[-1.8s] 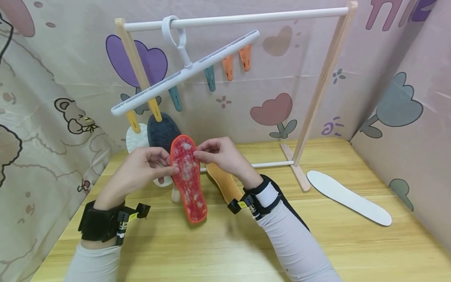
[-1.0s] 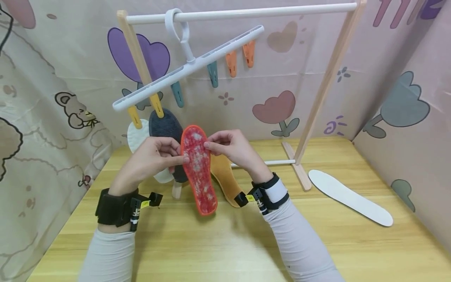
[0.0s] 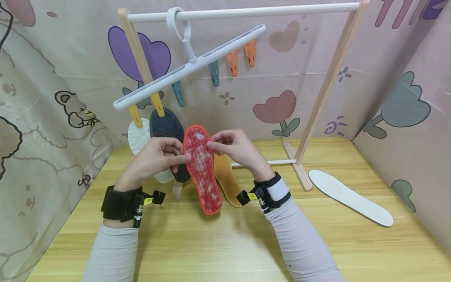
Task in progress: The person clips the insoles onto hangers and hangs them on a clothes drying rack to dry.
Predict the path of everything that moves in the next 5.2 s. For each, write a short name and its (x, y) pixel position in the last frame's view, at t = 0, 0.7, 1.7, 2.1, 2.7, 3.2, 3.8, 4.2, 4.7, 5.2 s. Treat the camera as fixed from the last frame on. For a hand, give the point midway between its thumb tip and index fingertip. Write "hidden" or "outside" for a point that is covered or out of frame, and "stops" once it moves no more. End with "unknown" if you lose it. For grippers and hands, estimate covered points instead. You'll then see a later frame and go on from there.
red patterned insole: (202, 169) (201, 168) (196, 162) (195, 157) (193, 153) (194, 150) (194, 150) (195, 148) (194, 147) (194, 144)
left hand: (189, 159) (189, 157) (185, 147) (184, 142) (182, 139) (183, 138) (184, 136) (184, 135) stops
right hand: (211, 145) (210, 145) (207, 139) (205, 131) (194, 109) (184, 89) (176, 85) stops

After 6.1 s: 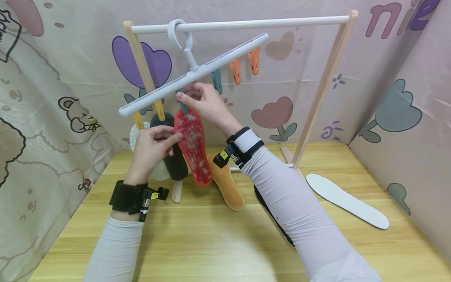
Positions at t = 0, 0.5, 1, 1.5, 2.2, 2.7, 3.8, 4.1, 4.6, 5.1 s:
red patterned insole: (192, 146) (193, 145) (194, 145) (195, 143) (192, 141) (192, 135) stops
left hand: (183, 133) (182, 131) (183, 132) (183, 135) (180, 139) (183, 142) (200, 147) (203, 149) (207, 152) (211, 154)
right hand: (180, 94) (180, 93) (181, 93) (182, 93) (187, 100) (194, 106) (219, 130) (225, 136) (231, 143) (234, 150)

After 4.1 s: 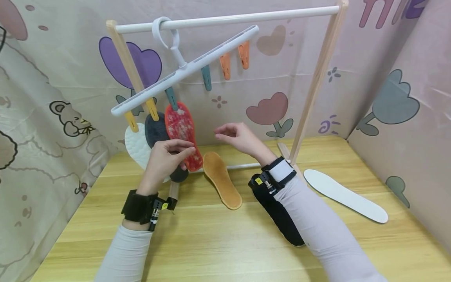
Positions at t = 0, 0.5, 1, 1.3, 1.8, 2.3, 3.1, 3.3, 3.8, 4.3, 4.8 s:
left hand: (196, 149) (200, 151) (204, 154) (205, 155) (206, 158) (207, 162) (207, 169) (207, 170) (206, 172) (208, 176) (211, 180)
right hand: (218, 135) (225, 142) (228, 148) (231, 154) (233, 157) (233, 163) (231, 168) (231, 168) (230, 168) stops

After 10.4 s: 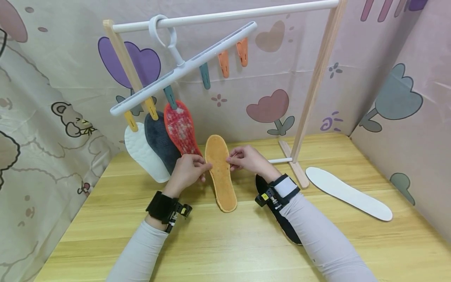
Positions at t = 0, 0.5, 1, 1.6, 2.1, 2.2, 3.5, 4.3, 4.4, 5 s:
orange insole: (221, 172) (219, 171) (219, 169) (217, 164) (215, 156) (215, 155) (217, 145) (216, 142) (216, 141) (214, 138)
left hand: (213, 167) (212, 163) (212, 162) (209, 158) (207, 151) (208, 150) (210, 139) (209, 135) stops
right hand: (230, 162) (230, 160) (230, 159) (228, 154) (227, 142) (228, 141) (208, 70) (206, 65) stops

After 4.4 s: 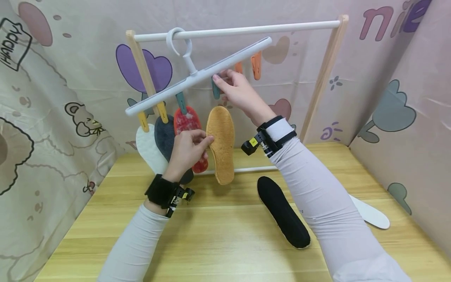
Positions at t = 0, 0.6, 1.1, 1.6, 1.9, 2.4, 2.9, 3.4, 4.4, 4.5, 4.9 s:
orange insole: (222, 145) (220, 142) (219, 141) (218, 139) (218, 138) (217, 136) (217, 136) (216, 135) (218, 126) stops
left hand: (216, 139) (214, 137) (213, 135) (212, 133) (212, 132) (212, 130) (210, 129) (211, 129) (207, 131) stops
right hand: (216, 75) (215, 76) (215, 77) (214, 79) (215, 80) (213, 81) (213, 81) (214, 81) (221, 94) (223, 96) (229, 104)

